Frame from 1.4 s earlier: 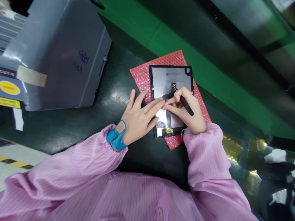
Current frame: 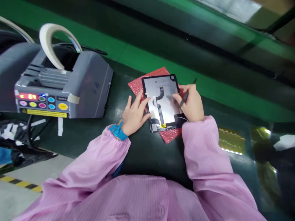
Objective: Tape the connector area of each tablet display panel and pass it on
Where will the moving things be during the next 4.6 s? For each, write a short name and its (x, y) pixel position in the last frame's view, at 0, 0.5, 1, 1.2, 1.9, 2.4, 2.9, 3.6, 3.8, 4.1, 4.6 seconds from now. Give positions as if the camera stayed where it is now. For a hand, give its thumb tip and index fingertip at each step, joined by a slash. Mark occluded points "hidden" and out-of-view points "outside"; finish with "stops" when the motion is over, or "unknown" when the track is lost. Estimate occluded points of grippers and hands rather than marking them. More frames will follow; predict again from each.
tablet display panel: (162, 103) (173, 96) (173, 92) (172, 91) (242, 38) (171, 16) stops
red bubble wrap sleeve: (159, 103) (171, 100) (169, 96) (169, 94) (231, 49) (166, 25) stops
black tweezers: (187, 95) (195, 118) (193, 124) (191, 124) (227, 148) (227, 148) (232, 144) (215, 135) (214, 133) (222, 138) (215, 140)
clear sheet of yellow tape pieces: (230, 141) (230, 141) (230, 141) (230, 141) (230, 141) (219, 130) (211, 133) (211, 130) (209, 131) stops
white tape strip: (60, 126) (60, 126) (60, 126) (60, 126) (60, 126) (60, 126) (60, 126) (60, 126) (60, 126) (60, 126) (49, 125)
left hand: (150, 113)/(149, 97) (146, 107)/(146, 95) (147, 124)/(152, 113) (149, 128)/(158, 120) (196, 101)/(203, 88) (182, 141)/(194, 131) (186, 137)/(196, 123) (172, 133)/(182, 131) (172, 132)/(182, 131) (160, 139)/(170, 135) (48, 134)/(76, 139)
right hand: (172, 96)/(180, 94) (183, 118)/(186, 117) (185, 120)/(184, 119) (181, 121)/(183, 119) (219, 142)/(220, 141) (218, 138)/(217, 141) (233, 137)/(225, 139) (203, 125)/(205, 131) (203, 124)/(205, 130) (216, 131)/(215, 137) (206, 136)/(206, 130)

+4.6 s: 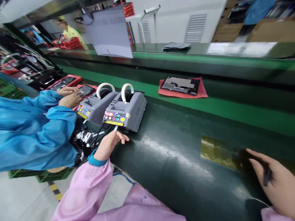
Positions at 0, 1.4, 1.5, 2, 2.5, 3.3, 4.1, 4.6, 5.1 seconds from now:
black tweezers: (265, 170) (286, 167) outside outside outside (260, 168) (273, 162) (278, 123) outside
clear sheet of yellow tape pieces: (226, 155) (240, 156) (243, 157) (246, 164) (240, 164) (269, 170) (294, 184) stops
white tape strip: (116, 128) hidden hidden hidden (199, 159) hidden (181, 136) (174, 118) (177, 116)
left hand: (116, 132)/(124, 141) (191, 155)/(205, 154) (190, 155)/(205, 154) (191, 155)/(204, 154) (192, 161)/(209, 158) (213, 165)/(230, 166) (184, 143)/(192, 137) (184, 125)/(182, 122) (184, 121)/(187, 119)
right hand: (247, 163)/(247, 155) (273, 160)/(275, 156) (281, 162)/(284, 158) (287, 171)/(288, 166) (289, 174)/outside (247, 161)/(249, 161) (261, 148)/(249, 138) (279, 119)/(275, 119) outside

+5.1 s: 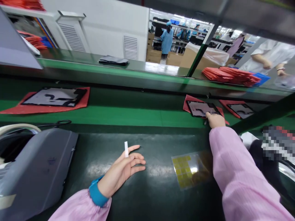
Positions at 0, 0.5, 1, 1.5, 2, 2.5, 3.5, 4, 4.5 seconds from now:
tablet display panel: (203, 109) (164, 136) (141, 172) (138, 167) (136, 160) (133, 159) (138, 158) (141, 156) (143, 154)
red bubble wrap sleeve: (202, 109) (165, 135) (148, 171) (145, 165) (144, 159) (147, 151) stops
black tweezers: (206, 121) (147, 153) (184, 180) (183, 167) (174, 184) (170, 189) (169, 191) (170, 191) (168, 196)
white tape strip: (126, 149) (126, 136) (116, 157) (149, 217) (130, 210) (131, 207) (141, 203) (143, 204) (155, 214)
small yellow tape piece: hidden (154, 129) (160, 167) (162, 163) (148, 187) (145, 187) (146, 187) (147, 187) hidden
left hand: (135, 154)/(139, 146) (143, 136)/(127, 125) (136, 162)/(119, 141) (150, 213)/(158, 186) (129, 198)/(147, 189) (130, 199)/(148, 183) (133, 199)/(149, 188) (133, 200)/(149, 191) (141, 212)/(155, 204)
right hand: (202, 113)/(203, 113) (147, 148)/(147, 148) (184, 176)/(168, 172) (178, 164)/(181, 167) (162, 183)/(167, 185) (160, 186)/(166, 193) (159, 186)/(165, 195) (159, 187)/(166, 194) (149, 214)/(161, 219)

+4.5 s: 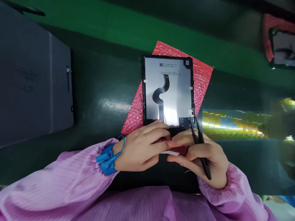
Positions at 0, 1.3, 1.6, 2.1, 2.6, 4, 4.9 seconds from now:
tablet display panel: (168, 95) (165, 99) (167, 99) (171, 97) hidden outside outside
red bubble wrap sleeve: (168, 98) (168, 98) (168, 98) (171, 104) hidden hidden hidden
tablet display panel: (283, 48) (283, 48) (283, 48) (283, 48) (283, 48) (200, 79) (166, 102)
red bubble wrap sleeve: (278, 39) (278, 39) (278, 39) (278, 39) (278, 39) (208, 45) (163, 102)
black tweezers: (201, 150) (172, 80) (195, 78) (234, 119) (257, 63) (235, 59) (256, 129)
white tape strip: (171, 153) (154, 101) (154, 100) (154, 100) hidden hidden hidden
left hand: (156, 149)/(173, 147) (146, 119)/(154, 109) (150, 126)/(158, 112) (159, 142)/(172, 122) unknown
right hand: (171, 158)/(187, 166) (150, 88)/(164, 81) (176, 75)/(187, 77) (210, 121)/(218, 119) (250, 68)/(243, 69) (218, 62)/(232, 62) (242, 117)/(237, 121)

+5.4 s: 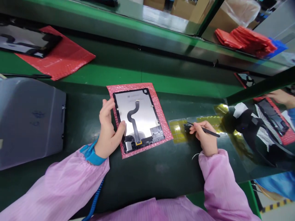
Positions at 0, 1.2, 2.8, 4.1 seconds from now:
black tweezers: (204, 130) (160, 147) (174, 149) (142, 115)
white tape strip: hidden hidden outside (124, 118)
right hand: (193, 123)/(195, 128) (147, 143)/(152, 149) (166, 143)/(166, 145) (125, 118)/(138, 117)

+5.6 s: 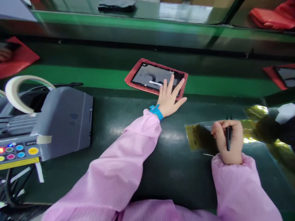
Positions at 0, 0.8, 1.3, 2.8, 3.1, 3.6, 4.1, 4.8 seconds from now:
tablet display panel: (157, 79) (159, 66) stops
red bubble wrap sleeve: (157, 79) (151, 70) stops
black tweezers: (229, 134) (223, 134) (226, 136) (278, 152) (268, 150) (249, 147) (247, 146) (225, 95)
clear sheet of yellow tape pieces: (219, 135) (221, 132) (220, 134) (212, 135) (211, 135) (215, 139) (223, 141) (213, 143)
left hand: (182, 101)/(181, 84) (185, 146)/(193, 134) (184, 145)/(193, 134) (170, 139)/(177, 138) (170, 142)/(180, 139) (175, 145)/(187, 141) (184, 155)/(197, 150) (166, 153)/(176, 148)
right hand: (212, 124)/(217, 127) (206, 127)/(211, 132) (212, 129)/(216, 134) (264, 140)/(270, 149) (260, 142)/(262, 144) (240, 138)/(243, 140) (243, 139)/(245, 140) (225, 88)/(224, 87)

